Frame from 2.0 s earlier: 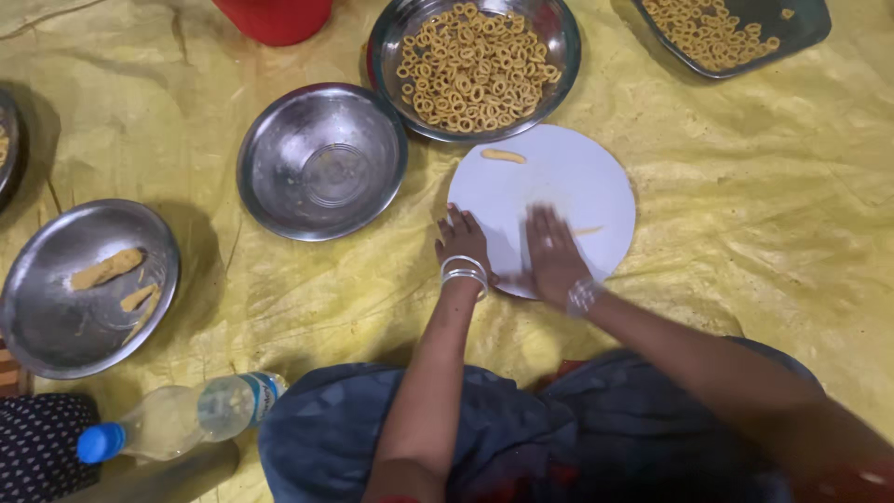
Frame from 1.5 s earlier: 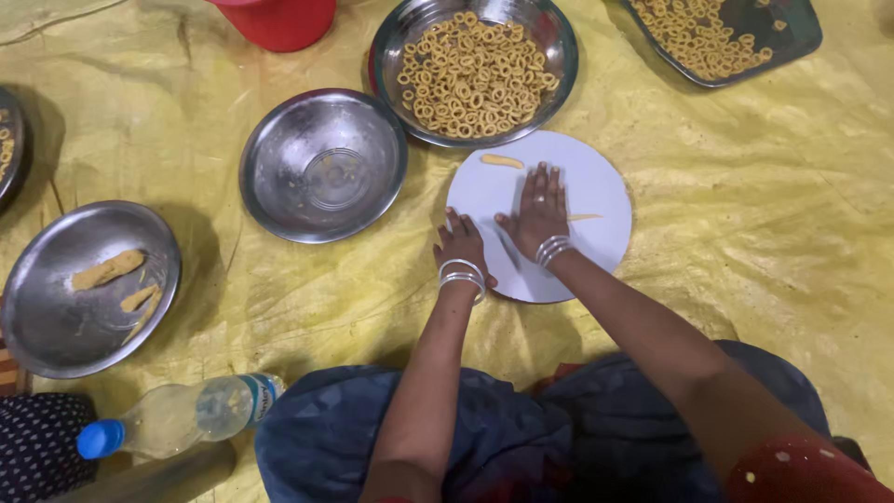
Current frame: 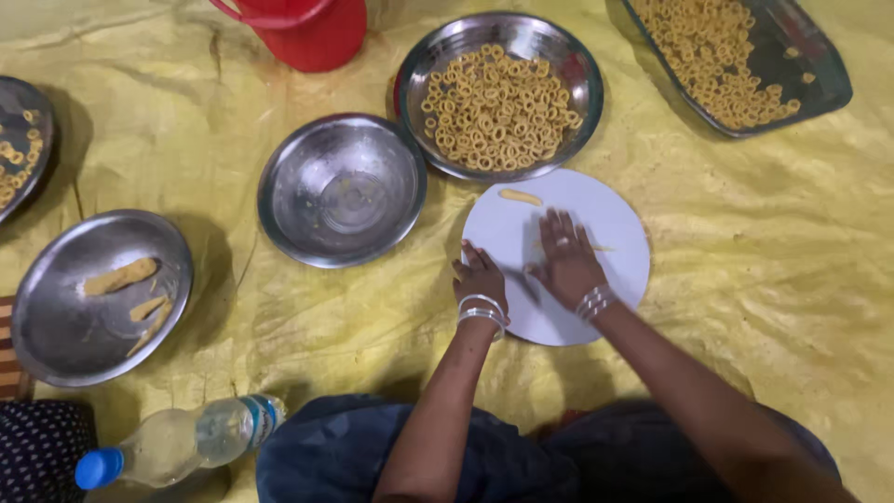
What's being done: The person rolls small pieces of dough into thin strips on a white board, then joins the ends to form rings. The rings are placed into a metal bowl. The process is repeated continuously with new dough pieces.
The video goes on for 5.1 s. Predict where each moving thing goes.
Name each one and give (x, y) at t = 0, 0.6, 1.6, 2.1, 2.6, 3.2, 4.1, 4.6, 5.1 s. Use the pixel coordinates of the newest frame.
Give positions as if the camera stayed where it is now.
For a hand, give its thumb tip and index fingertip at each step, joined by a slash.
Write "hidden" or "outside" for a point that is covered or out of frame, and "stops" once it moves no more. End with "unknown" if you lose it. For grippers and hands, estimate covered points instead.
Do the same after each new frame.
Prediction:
long thin dough strip: (577, 247) (572, 241) (570, 244) (572, 258) (573, 222) stops
left hand: (507, 321)/(475, 247) (507, 318)/(475, 242) (509, 317)/(478, 242) (506, 314)/(475, 238) (505, 319)/(477, 241) (507, 320)/(479, 245) (531, 263)/(531, 255) (537, 274)/(536, 264) (548, 269)/(551, 258)
right hand: (525, 267)/(545, 217) (514, 259)/(542, 214) (528, 268)/(537, 221) (561, 302)/(578, 262) (606, 255)/(601, 240) (608, 248)/(615, 236) (550, 300)/(558, 246) (575, 287)/(581, 235) (606, 268)/(582, 230)

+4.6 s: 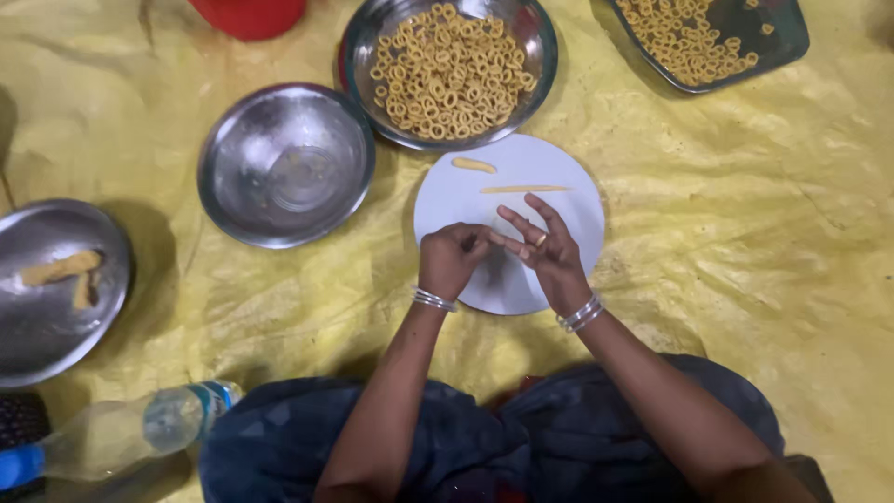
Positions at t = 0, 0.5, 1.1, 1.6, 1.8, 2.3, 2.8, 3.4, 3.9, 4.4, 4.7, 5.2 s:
left hand: (484, 241)/(483, 230) (492, 235)/(495, 224) (490, 284)/(479, 279) (484, 242)/(471, 217) (499, 230)/(488, 215) (484, 237)/(483, 233) (487, 229)/(485, 223) (414, 244)/(413, 237) (515, 267)/(518, 256) (516, 253)/(518, 245) (519, 253)/(523, 239) (509, 241)/(516, 233)
right hand: (520, 253)/(526, 198) (547, 231)/(526, 193) (560, 232)/(516, 198) (537, 238)/(522, 195) (548, 234)/(521, 195) (537, 262)/(508, 212) (543, 270)/(515, 211) (515, 251)/(516, 256) (511, 260)/(565, 232) (512, 240)/(564, 222) (511, 237)/(573, 202) (516, 239)/(535, 223)

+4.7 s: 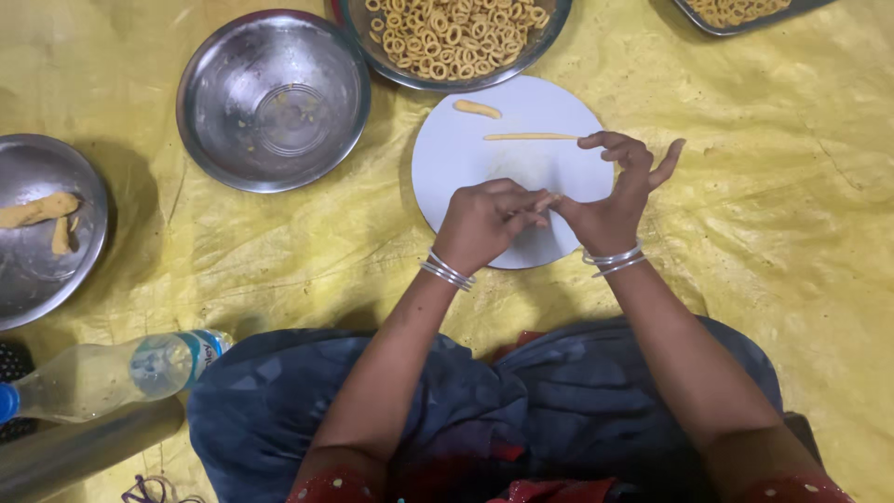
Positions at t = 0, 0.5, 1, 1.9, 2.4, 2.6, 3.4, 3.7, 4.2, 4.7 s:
long thin dough strip: (532, 136) (532, 136) (532, 136) (532, 136) (532, 136) (532, 136) (532, 136) (532, 136) (519, 146) (523, 178)
left hand: (538, 212)/(544, 198) (527, 198)/(535, 190) (529, 199)/(534, 186) (534, 200)/(537, 194) (537, 205)/(529, 203) (463, 206)/(458, 202) (442, 219)/(436, 167) (417, 201)/(433, 161) (422, 199)/(430, 165) (427, 197)/(426, 164)
right hand: (531, 194)/(604, 158) (533, 195)/(555, 179) (537, 193)/(564, 188) (537, 195)/(567, 194) (544, 197)/(560, 195) (523, 226)/(520, 211) (497, 246)/(522, 190) (524, 223)/(561, 180) (541, 151)/(540, 125) (543, 197)/(552, 168)

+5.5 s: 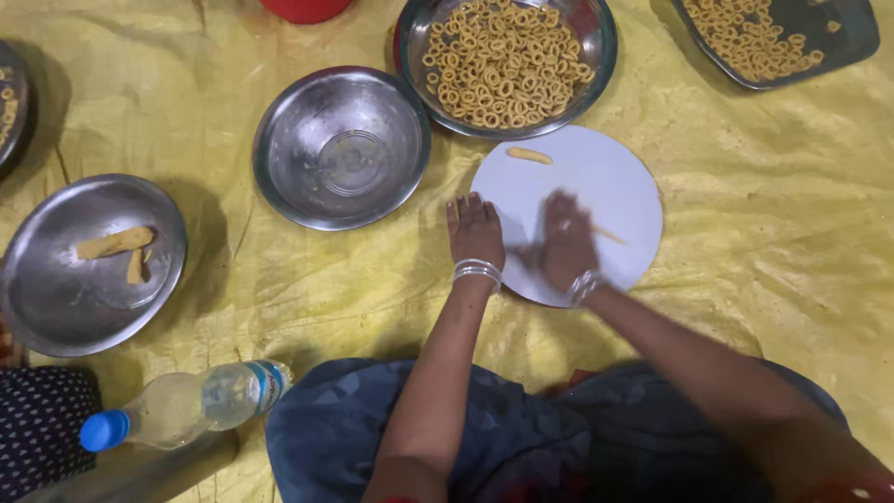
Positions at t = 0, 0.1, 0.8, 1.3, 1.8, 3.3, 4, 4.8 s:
long thin dough strip: (583, 224) (584, 238) (589, 207) (554, 262) (570, 227) (560, 212) (576, 227) (590, 224)
right hand: (517, 251)/(554, 199) (516, 261)/(549, 212) (529, 212)/(558, 160) (552, 236)/(574, 182) (538, 223)/(576, 173) (517, 230)/(560, 175) (613, 222)/(615, 220) (523, 296)/(547, 235)

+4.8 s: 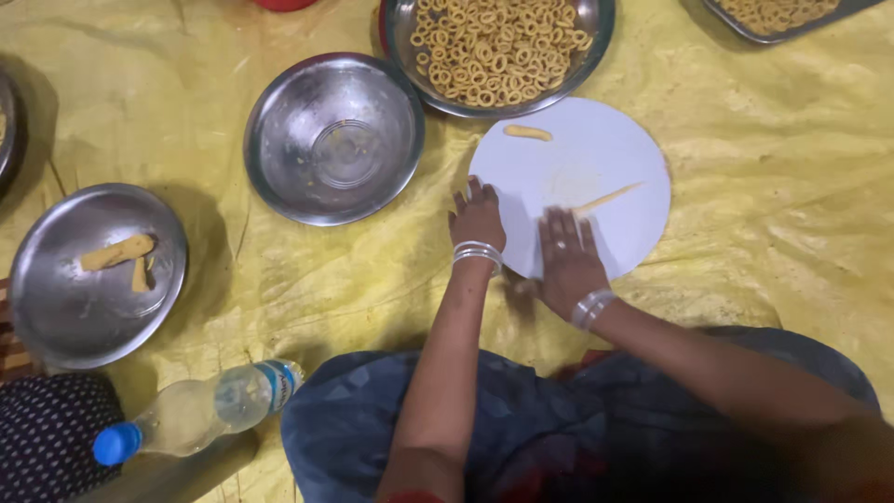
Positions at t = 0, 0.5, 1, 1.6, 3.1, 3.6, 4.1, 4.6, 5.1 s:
long thin dough strip: (590, 205) (592, 208) (591, 204) (580, 203) (573, 205) (574, 190) (556, 191) (565, 193) (574, 190)
left hand: (490, 221)/(489, 185) (498, 222)/(491, 187) (503, 216)/(491, 178) (515, 204)/(497, 179) (577, 501)/outside (520, 198)/(509, 180) (495, 210)/(490, 184) (497, 260)/(463, 191) (494, 259)/(467, 186)
right hand: (525, 282)/(547, 218) (532, 296)/(543, 226) (530, 287)/(545, 220) (532, 279)/(558, 213) (541, 251)/(571, 198) (561, 232)/(586, 177) (543, 231)/(571, 176) (518, 250)/(537, 184) (514, 246)/(543, 181)

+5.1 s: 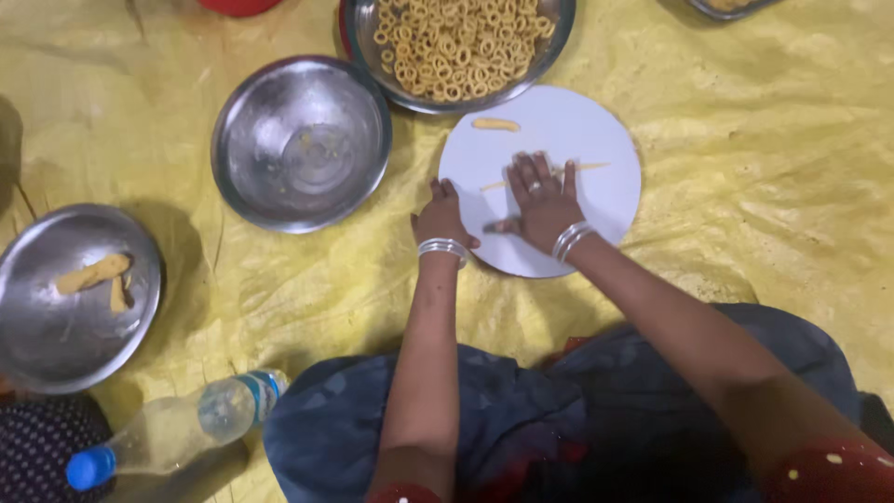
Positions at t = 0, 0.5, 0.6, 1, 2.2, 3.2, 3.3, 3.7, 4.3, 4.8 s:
long thin dough strip: (545, 176) (550, 185) (551, 195) (547, 196) (536, 208) (545, 200) (546, 208) (544, 179) stops
left hand: (474, 249)/(443, 179) (464, 230)/(433, 187) (459, 225)/(431, 188) (451, 213)/(428, 185) (449, 213)/(427, 187) (454, 218)/(432, 189) (451, 215)/(431, 191) (453, 222)/(432, 188) (461, 234)/(432, 192) (467, 236)/(432, 188)
right hand: (490, 236)/(515, 170) (478, 250)/(495, 196) (487, 243)/(497, 189) (486, 243)/(497, 177) (483, 271)/(476, 205) (513, 227)/(526, 162) (525, 232)/(535, 165) (526, 154)/(561, 92) (514, 148)/(551, 83) (520, 131)/(550, 74)

